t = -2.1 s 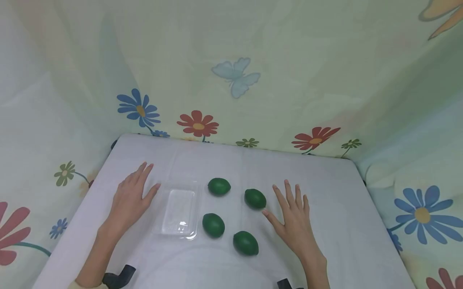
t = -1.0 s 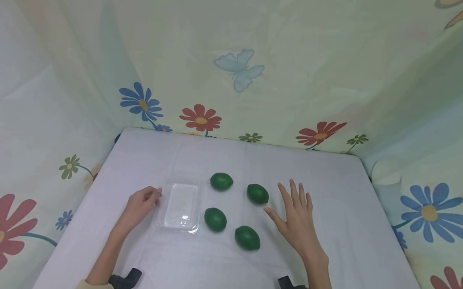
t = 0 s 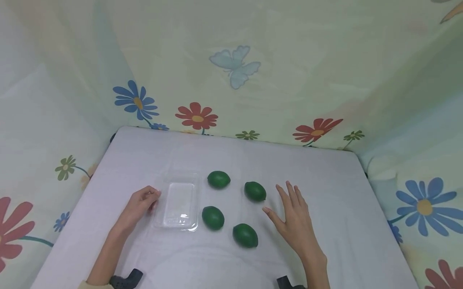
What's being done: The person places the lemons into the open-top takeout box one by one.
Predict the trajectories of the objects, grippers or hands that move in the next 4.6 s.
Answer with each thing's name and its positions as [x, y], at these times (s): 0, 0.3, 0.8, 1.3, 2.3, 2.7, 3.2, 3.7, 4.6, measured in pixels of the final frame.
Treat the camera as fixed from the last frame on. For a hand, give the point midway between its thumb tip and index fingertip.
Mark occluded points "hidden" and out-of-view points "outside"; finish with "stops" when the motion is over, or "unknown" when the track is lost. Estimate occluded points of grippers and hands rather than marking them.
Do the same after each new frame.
green lemon: [245, 235] [245, 235] [245, 235] [245, 235] [245, 235] [246, 232] [237, 225] [213, 214] [176, 210]
right hand: [282, 199] [279, 205] [260, 220] [247, 234] [251, 236] [251, 233] [244, 226] [219, 215] [181, 209]

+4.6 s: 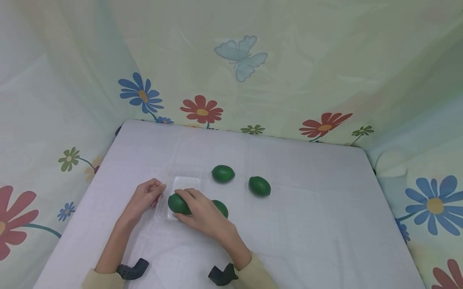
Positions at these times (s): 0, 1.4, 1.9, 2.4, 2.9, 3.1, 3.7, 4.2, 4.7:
right hand: [185, 204] [179, 206] [183, 205] [203, 208] [243, 199] [254, 196] [273, 185] [267, 185] [266, 185]

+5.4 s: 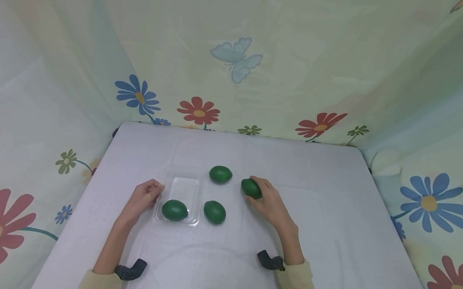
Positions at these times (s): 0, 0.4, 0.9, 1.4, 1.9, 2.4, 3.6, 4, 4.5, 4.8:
green lemon: [252, 189] [245, 187] [225, 181] [196, 180] [184, 182] [177, 188] stops
right hand: [259, 188] [252, 187] [231, 182] [203, 180] [191, 180] [184, 186] [184, 187] [187, 185] [201, 188] [211, 188]

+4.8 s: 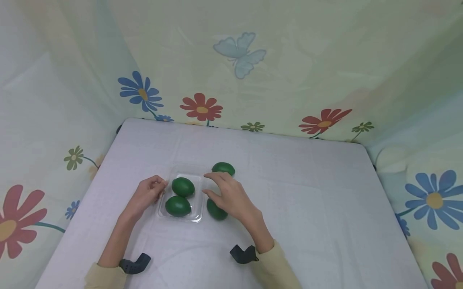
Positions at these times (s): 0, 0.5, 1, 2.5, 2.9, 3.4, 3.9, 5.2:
green lemon: [224, 169] [224, 169] [224, 169] [224, 171] [220, 174] [201, 169] [184, 169] [180, 172]
right hand: [214, 184] [228, 180] [233, 173] [231, 172] [226, 174] [207, 170] [189, 169] [185, 171]

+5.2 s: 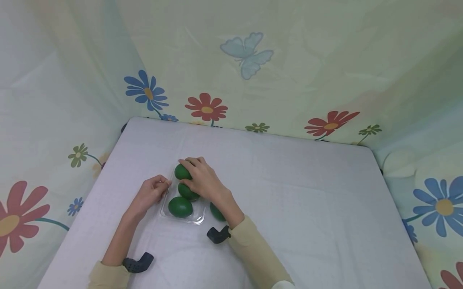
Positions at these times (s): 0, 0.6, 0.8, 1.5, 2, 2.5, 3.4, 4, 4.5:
green lemon: [220, 210] [220, 210] [220, 210] [220, 210] [220, 210] [220, 209] [193, 195] stops
right hand: [190, 171] [197, 173] [209, 174] [234, 193] [229, 209] [226, 208] [200, 195] [198, 198] [198, 199]

